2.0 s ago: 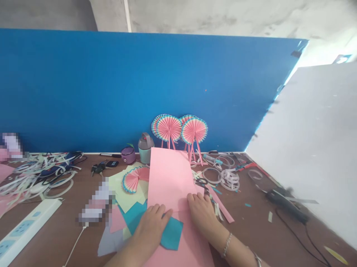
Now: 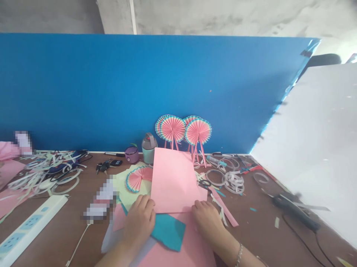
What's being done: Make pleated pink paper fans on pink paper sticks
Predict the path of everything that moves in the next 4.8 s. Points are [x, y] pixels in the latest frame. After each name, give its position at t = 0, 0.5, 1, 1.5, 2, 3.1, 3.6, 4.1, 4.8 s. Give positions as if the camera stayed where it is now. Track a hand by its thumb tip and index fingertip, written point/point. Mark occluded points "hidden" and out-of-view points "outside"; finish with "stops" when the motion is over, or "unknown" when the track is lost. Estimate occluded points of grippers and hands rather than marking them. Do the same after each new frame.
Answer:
left hand: [150, 207]/[156, 211] [162, 213]/[165, 218] [157, 214]/[163, 219] [156, 208]/[163, 213] [154, 207]/[163, 210] [150, 218]/[162, 211] [139, 207]/[147, 212] [163, 214]/[165, 221] [158, 214]/[160, 220]
right hand: [200, 217]/[196, 217] [200, 215]/[197, 217] [201, 214]/[196, 215] [201, 205]/[197, 210] [202, 203]/[196, 205] [200, 216]/[199, 217] [202, 215]/[202, 221] [207, 214]/[203, 218] [192, 207]/[190, 213]

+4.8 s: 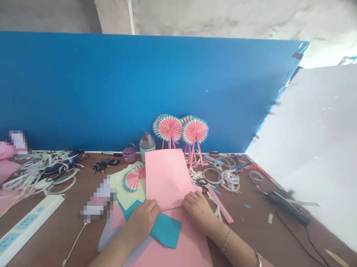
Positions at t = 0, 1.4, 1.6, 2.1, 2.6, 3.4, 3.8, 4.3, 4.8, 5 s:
pink paper sheet with folded edge: [167, 179] [169, 178] [170, 179] [170, 179] [170, 179] [162, 175] [170, 172] [171, 168] [161, 157] [162, 156]
black-handled scissors: [201, 184] [201, 184] [201, 184] [201, 184] [201, 184] [201, 184] [201, 184] [202, 186] [201, 187] [192, 192]
left hand: [155, 212]/[157, 218] [161, 209]/[170, 207] [152, 209]/[159, 210] [140, 212]/[150, 217] [135, 203]/[143, 208] [170, 220]/[170, 202] [161, 191]/[161, 193] [159, 185]/[162, 183] [152, 183]/[154, 178] [152, 183]/[153, 176]
right hand: [189, 205]/[187, 211] [179, 209]/[178, 210] [191, 210]/[188, 209] [201, 213]/[198, 215] [201, 208]/[198, 213] [182, 212]/[176, 215] [203, 187]/[195, 183] [212, 191]/[203, 184] [203, 183]/[197, 185] [202, 193]/[195, 198]

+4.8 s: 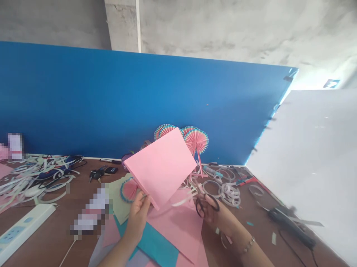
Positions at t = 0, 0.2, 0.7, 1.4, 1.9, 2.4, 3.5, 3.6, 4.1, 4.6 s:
pink paper sheet with folded edge: [161, 167] [162, 166] [161, 164] [157, 177] [158, 184] [158, 178] [156, 173] [155, 172] [158, 174] [161, 176]
black-handled scissors: [203, 201] [196, 205] [215, 226] [216, 202] [216, 204] [195, 228] [210, 225] [197, 226] [171, 225] [172, 225]
right hand: [204, 196]/[198, 198] [203, 207]/[196, 212] [224, 235]/[219, 236] [221, 215]/[215, 210] [225, 212]/[219, 210] [198, 240]/[194, 234] [222, 234]/[214, 229] [204, 240]/[196, 231] [177, 243]/[177, 236] [175, 239]/[176, 235]

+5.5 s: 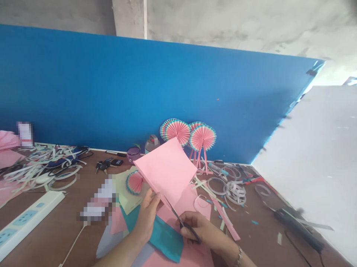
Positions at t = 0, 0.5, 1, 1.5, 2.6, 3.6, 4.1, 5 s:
pink paper sheet with folded edge: [167, 171] [167, 171] [168, 171] [167, 172] [168, 173] [168, 175] [171, 178] [174, 183]
left hand: [162, 191]/[162, 186] [162, 191]/[162, 185] [162, 191]/[162, 186] [162, 191]/[163, 185] [157, 187]/[159, 191] [159, 190]/[158, 199] stops
right hand: [182, 233]/[180, 231] [182, 233]/[180, 231] [181, 231]/[181, 230] [181, 233]/[180, 230] [179, 236]/[181, 231] [178, 237]/[181, 230] stops

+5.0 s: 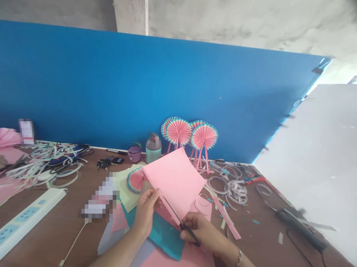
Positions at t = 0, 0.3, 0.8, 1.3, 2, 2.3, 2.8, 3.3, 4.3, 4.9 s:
pink paper sheet with folded edge: [175, 182] [174, 182] [174, 182] [175, 184] [176, 184] [176, 185] [177, 186] [178, 187] [181, 193] [180, 193]
black-handled scissors: [183, 225] [183, 226] [184, 225] [187, 226] [188, 226] [187, 225] [188, 225] [192, 233] [191, 229] [191, 228]
right hand: [179, 238]/[182, 232] [177, 238]/[185, 231] [177, 234]/[186, 230] [178, 236]/[181, 233] [180, 237]/[188, 234] [178, 235]/[186, 232] [182, 232]/[190, 230] [181, 235]/[189, 232] [181, 235]/[176, 208] [184, 240]/[177, 219]

